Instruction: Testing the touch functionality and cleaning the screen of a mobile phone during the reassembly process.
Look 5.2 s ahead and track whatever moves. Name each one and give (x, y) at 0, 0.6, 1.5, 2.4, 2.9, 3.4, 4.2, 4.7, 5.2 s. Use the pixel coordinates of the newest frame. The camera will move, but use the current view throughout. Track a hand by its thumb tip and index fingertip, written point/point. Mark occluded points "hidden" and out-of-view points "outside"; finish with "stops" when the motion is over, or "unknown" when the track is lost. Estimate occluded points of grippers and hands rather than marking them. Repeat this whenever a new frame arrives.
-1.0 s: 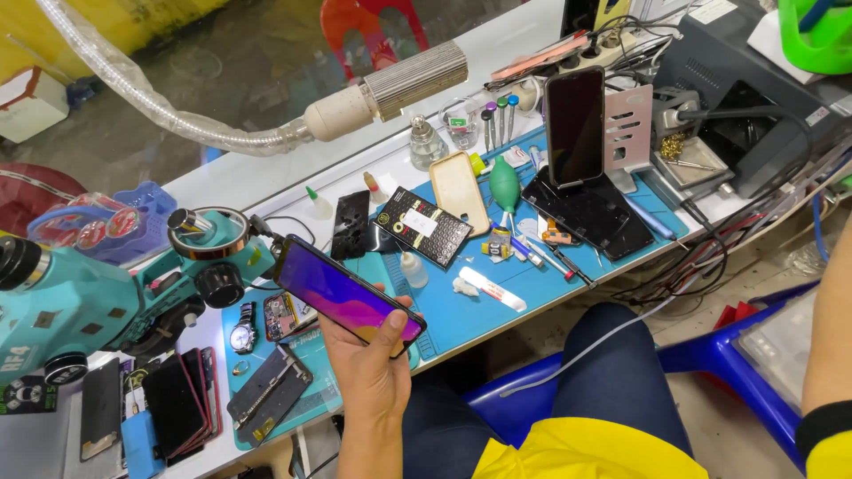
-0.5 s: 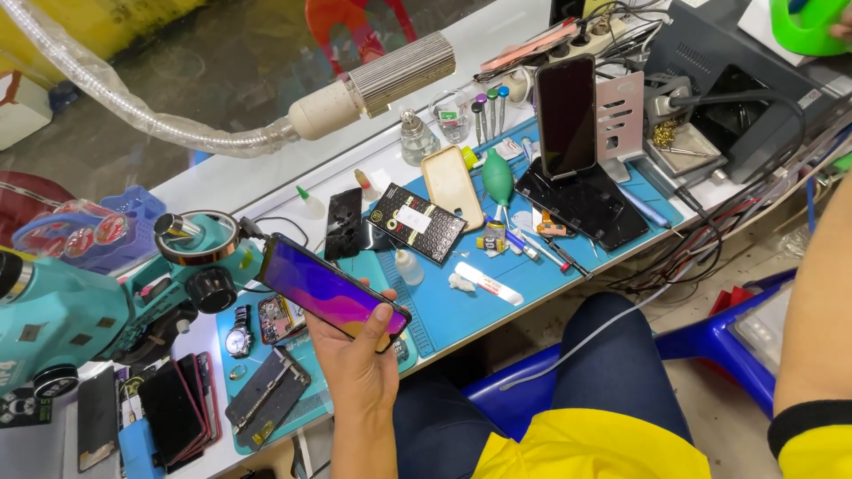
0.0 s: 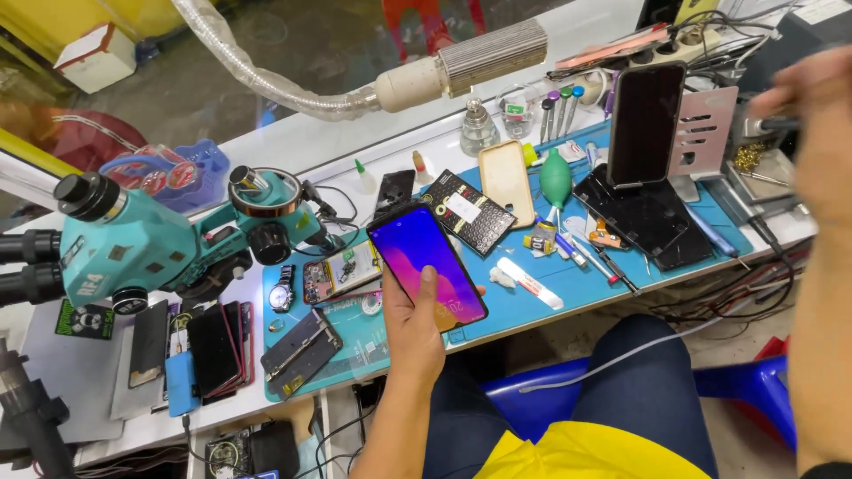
smartphone with a colorful lit screen: (426, 269) (448, 274) (506, 335) (416, 273) (412, 264) (410, 258) (426, 261) (472, 291) (437, 271)
left hand: (427, 268)/(414, 242) (451, 278)/(406, 267) (503, 335)/(512, 297) (374, 259)/(369, 246) (401, 253)/(382, 242) (401, 245)/(380, 224) (429, 253)/(402, 222) (463, 275)/(460, 251) (427, 262)/(406, 240)
right hand: (756, 84)/(761, 87) (493, 243)/(500, 141) (525, 296)/(476, 187) unknown

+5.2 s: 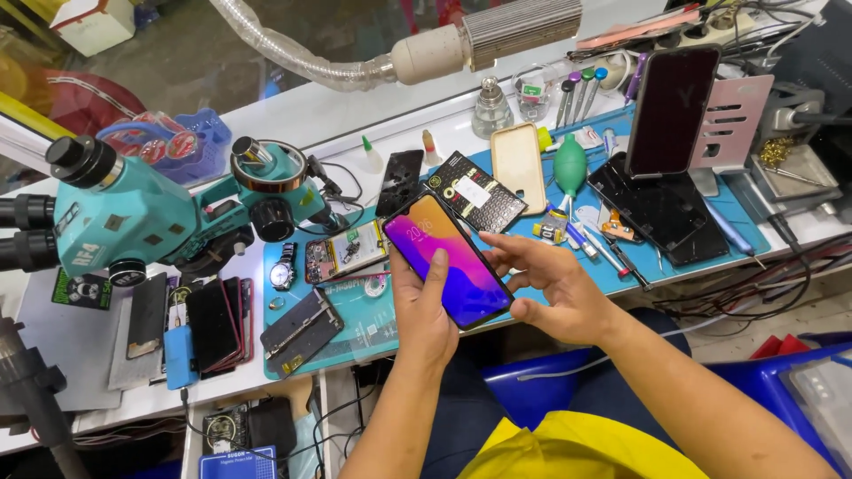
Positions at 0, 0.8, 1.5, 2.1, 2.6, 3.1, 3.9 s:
smartphone with a colorful lit screen: (447, 261) (464, 256) (426, 243) (446, 250) (439, 248) (444, 239) (451, 251)
left hand: (437, 251)/(416, 227) (467, 244)/(444, 217) (342, 243)/(408, 202) (356, 244)/(428, 211) (359, 240)/(413, 210) (362, 244)/(417, 210) (370, 252)/(410, 224)
right hand: (512, 307)/(486, 230) (533, 285)/(504, 234) (571, 232)/(569, 210) (485, 314)/(462, 269) (574, 199)/(575, 229) (448, 350)/(430, 282) (523, 268)/(483, 228)

